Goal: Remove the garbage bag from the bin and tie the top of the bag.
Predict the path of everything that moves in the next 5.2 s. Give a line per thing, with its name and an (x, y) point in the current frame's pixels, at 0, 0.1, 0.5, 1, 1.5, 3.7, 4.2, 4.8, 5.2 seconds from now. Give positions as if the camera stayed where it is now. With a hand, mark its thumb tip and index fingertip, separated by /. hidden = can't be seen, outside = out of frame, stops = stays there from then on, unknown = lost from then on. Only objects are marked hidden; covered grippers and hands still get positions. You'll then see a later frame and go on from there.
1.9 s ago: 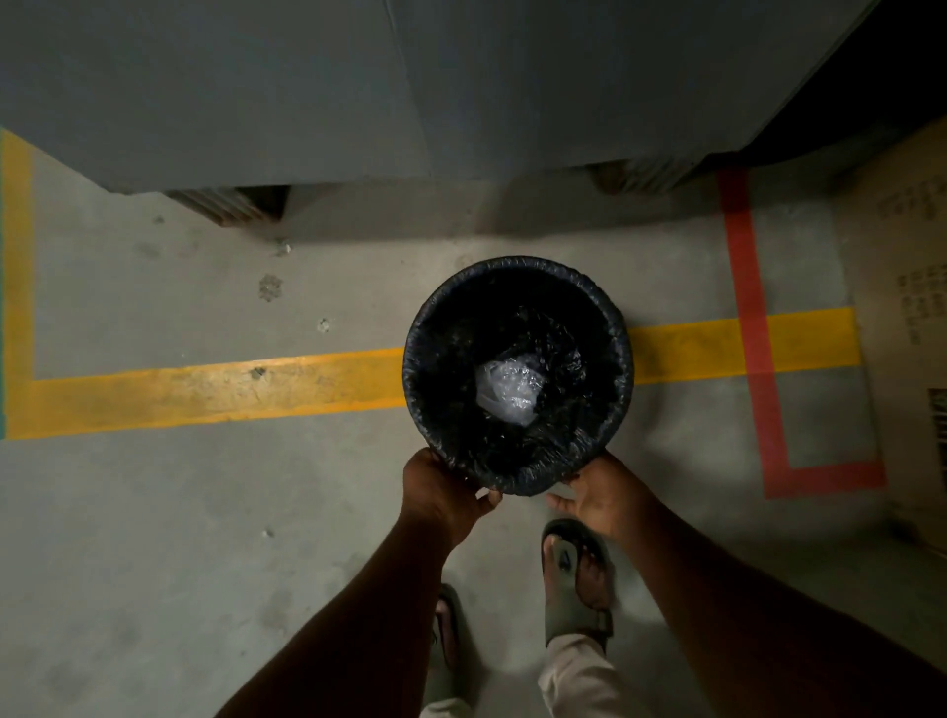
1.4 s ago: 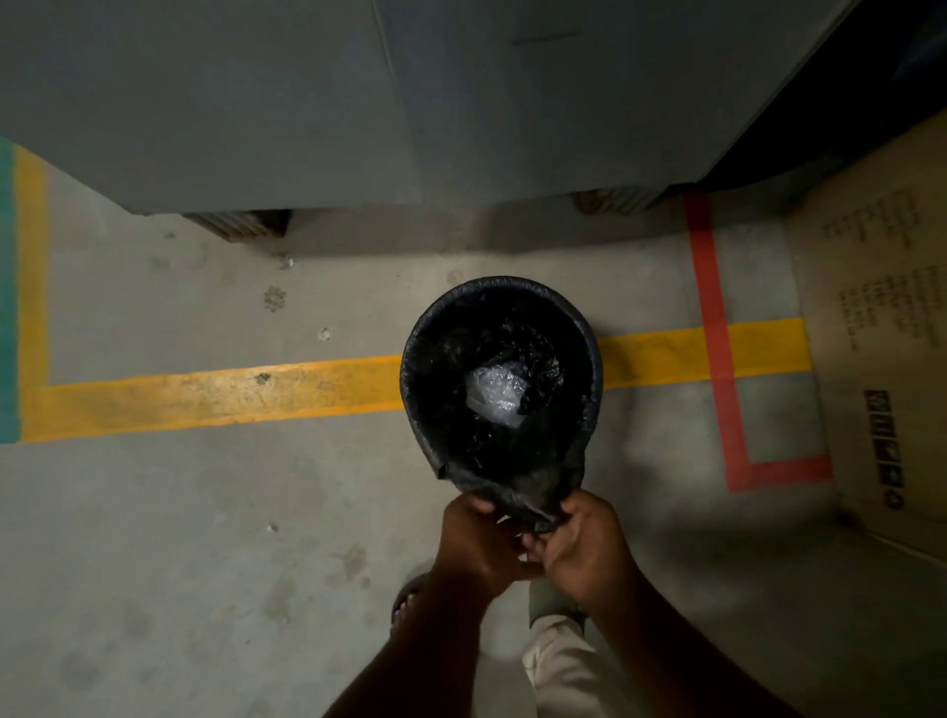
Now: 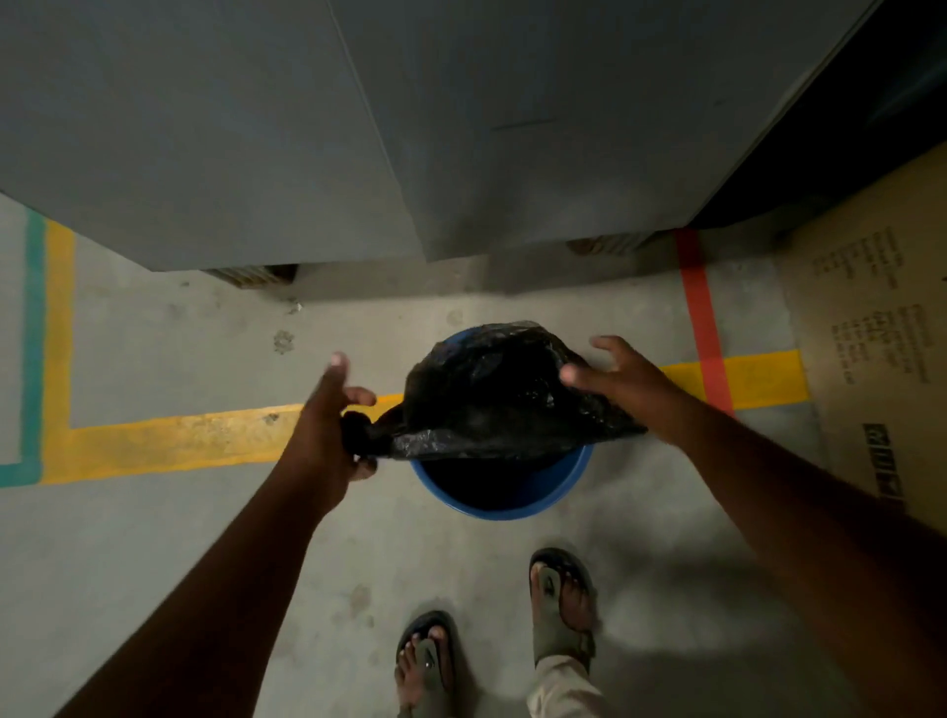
filled black garbage bag: (496, 397) (503, 397) (496, 440) (503, 469) (489, 492) (518, 433) (504, 417) (510, 458) (493, 488)
left hand: (359, 366)/(377, 407) (420, 407)/(404, 415) (330, 477)/(334, 472) (431, 398)/(358, 406) (467, 488)/(442, 501) (560, 503)/(506, 502) (499, 474)/(498, 468) (452, 426)/(451, 430) (418, 444)/(406, 426)
right hand: (559, 369)/(579, 357) (576, 400)/(575, 376) (673, 440)/(655, 439) (564, 390)/(601, 405) (565, 500)/(566, 496) (479, 535)/(482, 526) (496, 513)/(490, 505) (469, 387)/(455, 403) (440, 404)/(414, 414)

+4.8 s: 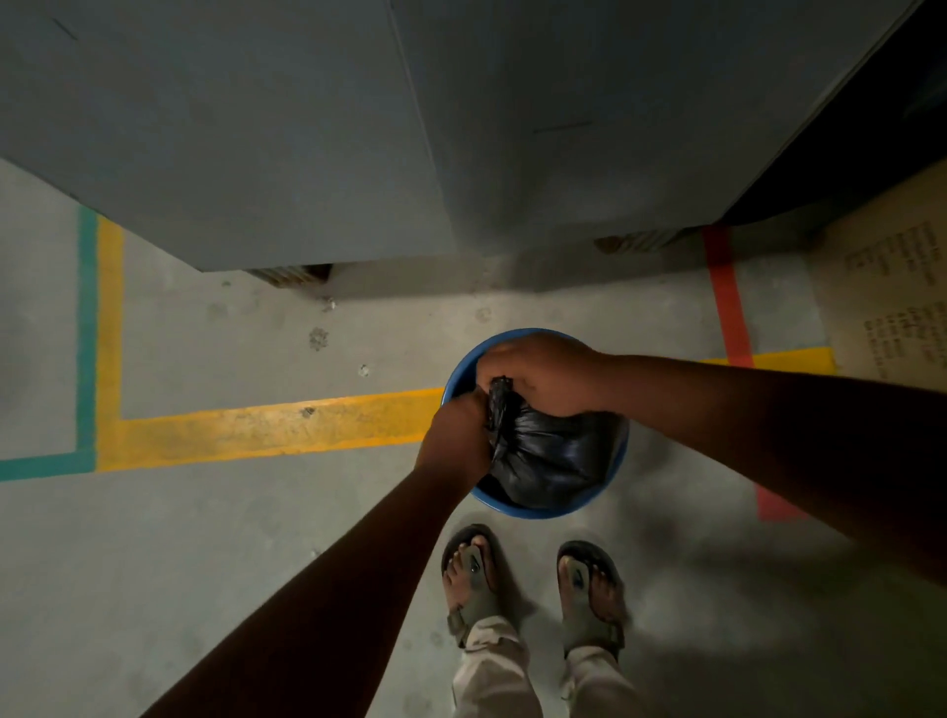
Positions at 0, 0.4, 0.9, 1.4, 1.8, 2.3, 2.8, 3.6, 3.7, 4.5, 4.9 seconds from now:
filled black garbage bag: (547, 449) (528, 479) (525, 460) (528, 389) (526, 405) (540, 405) (532, 402) (545, 410) (546, 410) (542, 413) (527, 421)
left hand: (490, 418)/(490, 422) (458, 435)/(448, 417) (457, 428)/(469, 435) (474, 440)/(497, 436) (491, 461)/(508, 471) (525, 452)/(505, 467) (501, 464)/(520, 466) (538, 471)/(544, 455) (539, 472)/(545, 458) (537, 456)/(540, 436) (542, 431)/(547, 444)
right hand: (509, 381)/(495, 395) (479, 397)/(454, 406) (471, 366)/(469, 348) (490, 465)/(494, 431) (494, 463)/(522, 449) (527, 469)/(523, 424) (493, 446)/(508, 438) (547, 459)/(555, 461) (550, 459)/(557, 460) (566, 466)/(551, 460) (552, 480)/(545, 478)

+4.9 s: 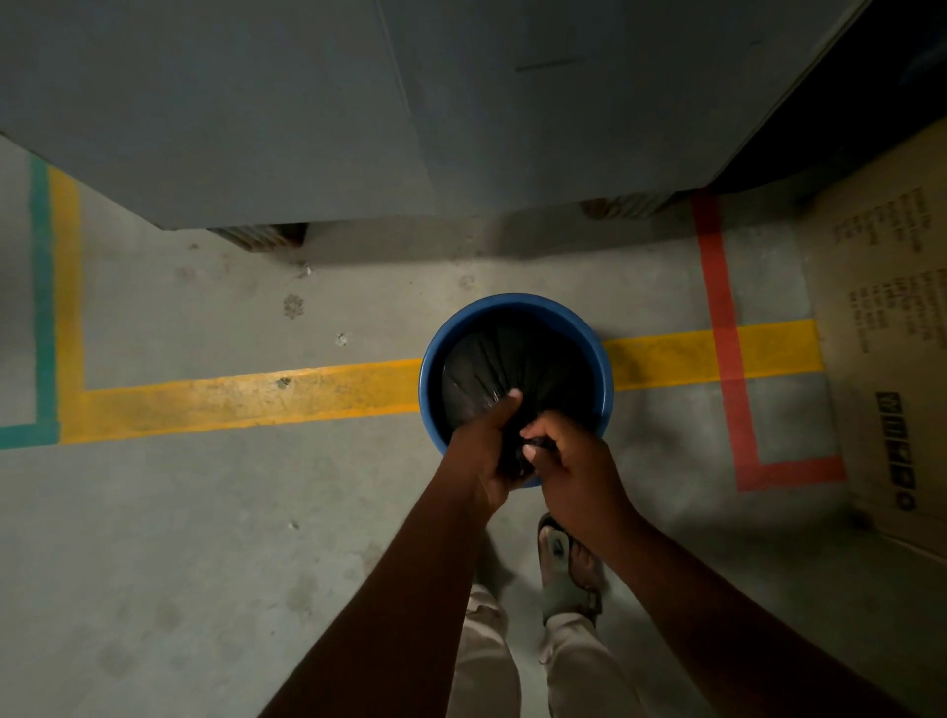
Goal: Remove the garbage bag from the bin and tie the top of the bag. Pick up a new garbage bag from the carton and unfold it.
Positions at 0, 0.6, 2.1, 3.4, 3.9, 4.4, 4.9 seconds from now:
filled black garbage bag: (503, 378) (222, 338) (249, 391) hidden hidden hidden hidden
left hand: (523, 395)/(528, 410) (344, 394)/(363, 367) (319, 454)/(302, 414) unknown
right hand: (531, 446)/(524, 443) (390, 445)/(361, 343) (353, 426)/(333, 404) unknown

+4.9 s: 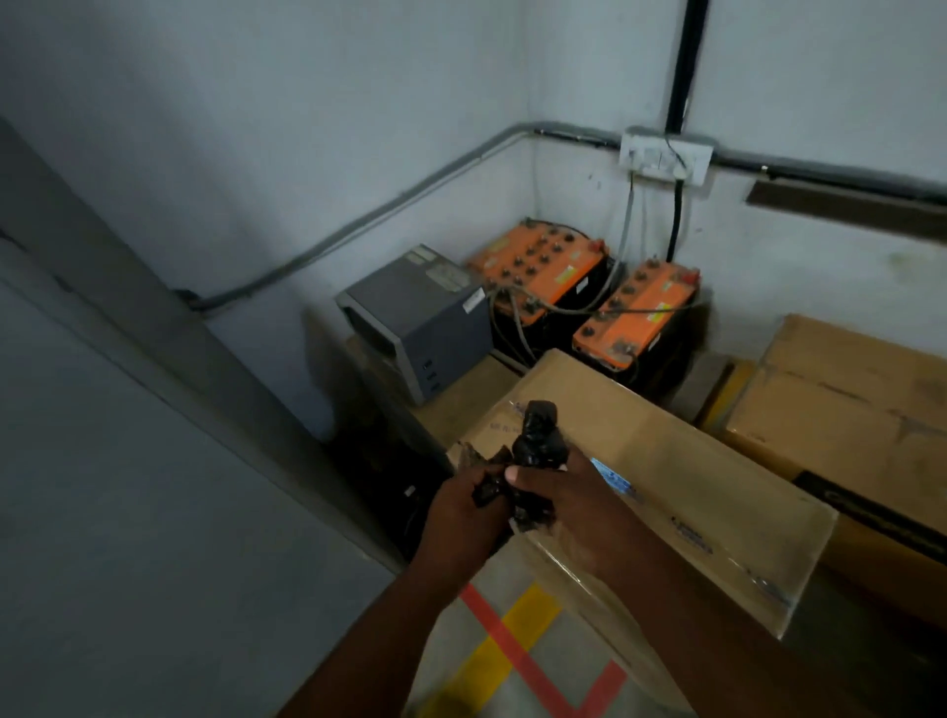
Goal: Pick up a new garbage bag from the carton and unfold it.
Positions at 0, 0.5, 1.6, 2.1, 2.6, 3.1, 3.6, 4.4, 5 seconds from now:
empty black garbage bag: (537, 452) (424, 527) (472, 631) (546, 591) (507, 478) (585, 405) (553, 476) (606, 511) (389, 521)
crumpled black garbage bag: (493, 481) (365, 507) (264, 451) (229, 485) (219, 481) (180, 478) (450, 421) (554, 453) (563, 443)
left hand: (504, 497)/(525, 489) (326, 544)/(342, 505) (167, 517)/(163, 501) (95, 520)/(113, 512) (80, 513)/(105, 510) (40, 509)/(63, 510) (409, 459)/(434, 403) (546, 441)/(502, 423) (308, 512)/(307, 535)
right hand: (505, 477)/(520, 449) (383, 504)/(341, 516) (351, 586)/(288, 627) (358, 684)/(371, 648) (442, 411)/(436, 414) (589, 359)/(582, 344) (524, 403)/(505, 401) (585, 446)/(567, 429) (397, 427)/(400, 437)

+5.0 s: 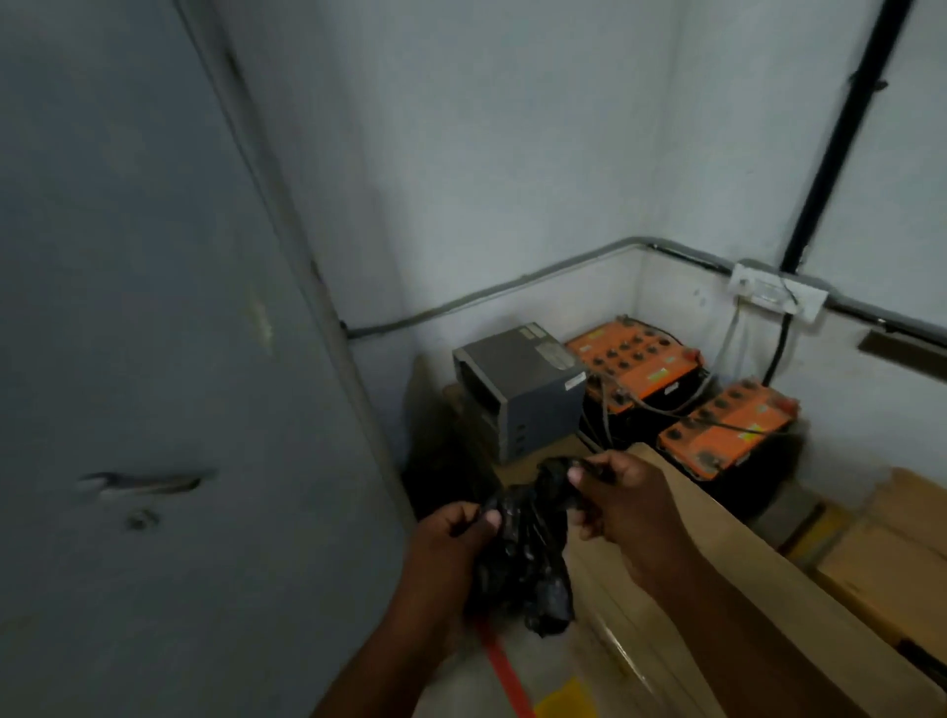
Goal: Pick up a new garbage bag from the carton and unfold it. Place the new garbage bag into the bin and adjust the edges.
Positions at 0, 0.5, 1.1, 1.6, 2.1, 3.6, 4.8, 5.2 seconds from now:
empty black garbage bag: (528, 551) (368, 546) outside outside outside outside outside outside
left hand: (502, 520)/(501, 537) (251, 583)/(275, 573) outside outside outside outside outside outside
right hand: (573, 474)/(573, 482) (477, 481)/(474, 482) outside outside outside outside/(181, 630) outside outside

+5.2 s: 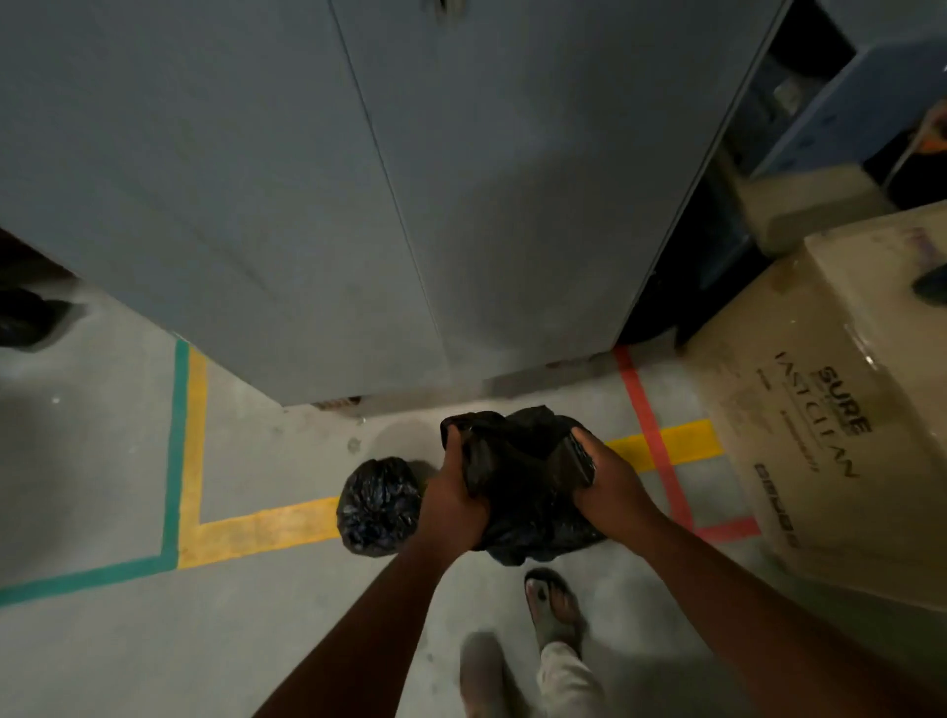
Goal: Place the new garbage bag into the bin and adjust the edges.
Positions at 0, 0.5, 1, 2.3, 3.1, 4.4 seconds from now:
empty black garbage bag: (521, 483) (516, 489) (508, 453) (513, 488) stops
left hand: (487, 484)/(457, 419) (473, 486)/(441, 442) (478, 467)/(463, 437) (474, 527)/(464, 509) (508, 524)/(505, 493) (435, 498)/(467, 498)
right hand: (566, 478)/(574, 427) (560, 461)/(564, 424) (551, 452)/(552, 421) (568, 512)/(575, 499) (517, 514)/(519, 515) (570, 468)/(550, 472)

